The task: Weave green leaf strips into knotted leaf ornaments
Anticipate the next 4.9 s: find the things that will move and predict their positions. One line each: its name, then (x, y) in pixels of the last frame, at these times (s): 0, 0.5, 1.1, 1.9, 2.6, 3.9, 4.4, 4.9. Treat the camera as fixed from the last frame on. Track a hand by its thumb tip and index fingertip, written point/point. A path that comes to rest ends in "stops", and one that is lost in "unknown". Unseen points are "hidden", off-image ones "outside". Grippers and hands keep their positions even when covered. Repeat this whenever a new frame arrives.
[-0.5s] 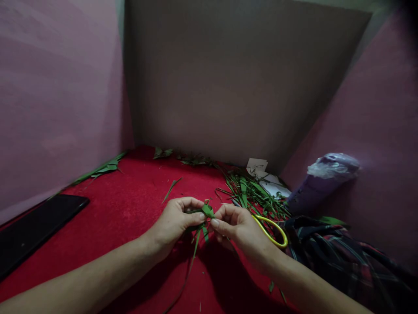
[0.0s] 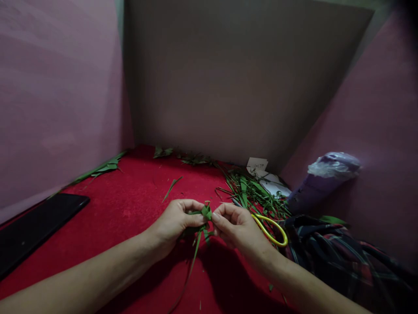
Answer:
woven green leaf ornament: (205, 215) (205, 213) (204, 213) (204, 213) (205, 218) (209, 218) (208, 217) (212, 228)
left hand: (212, 219)/(208, 215) (210, 215)/(205, 209) (207, 214)/(204, 213) (209, 216)/(205, 213) (212, 222)/(205, 217) (214, 224)/(210, 216) (213, 221)/(210, 211) (215, 234)/(214, 227)
right hand: (209, 212)/(216, 224) (209, 211)/(218, 221) (211, 214)/(219, 222) (209, 215)/(216, 220) (206, 216)/(217, 222) (209, 215)/(220, 221) (212, 211)/(221, 221) (217, 213)/(216, 221)

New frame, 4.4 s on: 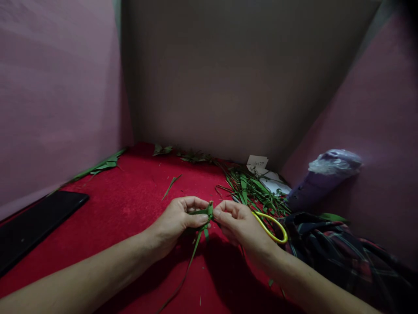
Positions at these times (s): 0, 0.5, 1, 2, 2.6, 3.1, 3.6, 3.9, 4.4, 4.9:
woven green leaf ornament: (208, 215) (212, 225) (213, 225) (206, 216) stops
left hand: (213, 218)/(210, 208) (215, 231)/(214, 224) (217, 232)/(213, 226) (212, 222)/(209, 216) (211, 221)/(209, 216) (212, 222)/(210, 216) (213, 222)/(210, 215) (213, 221)/(210, 213) (212, 225)/(208, 216) (215, 222)/(210, 216)
right hand: (212, 208)/(221, 218) (217, 210)/(216, 218) (215, 207)/(219, 217) (209, 217)/(217, 222) (208, 219)/(218, 222) (208, 217)/(217, 222) (209, 214)/(221, 221) stops

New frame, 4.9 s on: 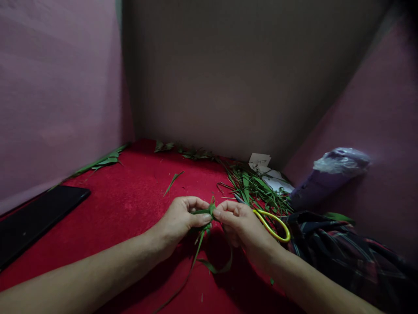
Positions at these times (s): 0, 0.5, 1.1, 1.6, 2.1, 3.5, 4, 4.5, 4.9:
woven green leaf ornament: (210, 214) (209, 214) (211, 218) (210, 214) (211, 215) (209, 221) (207, 222) (206, 229) (207, 226)
left hand: (217, 219)/(212, 213) (214, 216)/(211, 209) (218, 225)/(217, 216) (216, 217)/(214, 209) (218, 221)/(216, 213) (222, 218)/(210, 215) (218, 216)/(208, 211) (218, 208)/(210, 219) (216, 203)/(211, 216)

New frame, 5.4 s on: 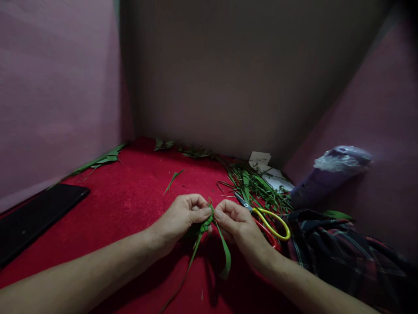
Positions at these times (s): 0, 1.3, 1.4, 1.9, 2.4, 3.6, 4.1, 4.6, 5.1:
woven green leaf ornament: (207, 222) (207, 222) (208, 223) (209, 228) (209, 235) (202, 211) (202, 212) (212, 227) (214, 232)
left hand: (220, 210)/(207, 213) (220, 205)/(210, 214) (221, 207)/(210, 214) (223, 220)/(211, 220) (216, 227)/(212, 228) (209, 197)/(200, 200) (211, 202)/(202, 205) (224, 219)/(214, 221) (225, 222)/(214, 223)
right hand: (212, 209)/(222, 219) (213, 210)/(220, 220) (213, 209)/(221, 219) (215, 206)/(216, 212) (218, 213)/(221, 223) (198, 229)/(203, 240) (197, 243)/(205, 264) (222, 202)/(221, 201) (222, 209)/(220, 208)

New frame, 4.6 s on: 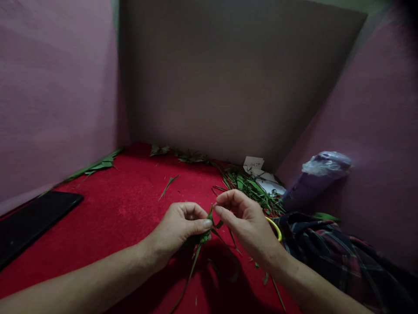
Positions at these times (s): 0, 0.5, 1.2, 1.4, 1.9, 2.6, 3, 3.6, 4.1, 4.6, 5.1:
woven green leaf ornament: (206, 231) (208, 236) (204, 235) (204, 237) (207, 237) (205, 227) (202, 228) (206, 204) (201, 210) (202, 213) (208, 205)
left hand: (217, 223)/(208, 225) (219, 227)/(208, 227) (215, 226)/(207, 227) (214, 230)/(206, 230) (214, 230)/(205, 232) (216, 217)/(204, 221) (210, 221)/(203, 223) (192, 209)/(210, 212) (194, 216)/(209, 230) (192, 216)/(206, 228) (202, 205)/(205, 210)
right hand: (216, 207)/(215, 206) (216, 214)/(214, 212) (218, 214)/(206, 215) (216, 218)/(209, 224) (220, 223)/(212, 231) (216, 212)/(210, 207) (213, 213)/(206, 214) (220, 217)/(219, 194) (227, 227)/(220, 225) (227, 227)/(220, 224) (227, 210)/(218, 192)

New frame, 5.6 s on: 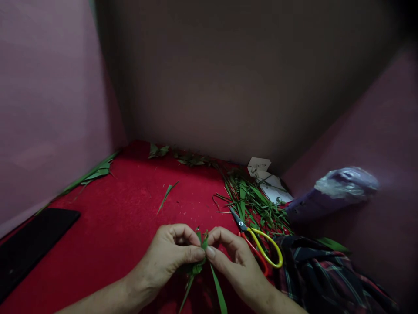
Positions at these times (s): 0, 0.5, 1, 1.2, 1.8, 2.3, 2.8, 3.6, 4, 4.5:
left hand: (211, 251)/(198, 249) (209, 243)/(199, 251) (208, 245)/(200, 252) (205, 235)/(194, 255) (207, 240)/(198, 253) (206, 245)/(201, 253) (208, 246)/(200, 252) stops
right hand: (206, 249)/(209, 251) (205, 244)/(211, 251) (207, 240)/(210, 248) (207, 241)/(211, 246) (207, 241)/(210, 245) (207, 241)/(209, 245) (207, 241)/(208, 244) (207, 250)/(208, 246) (207, 243)/(208, 248) (205, 244)/(209, 249)

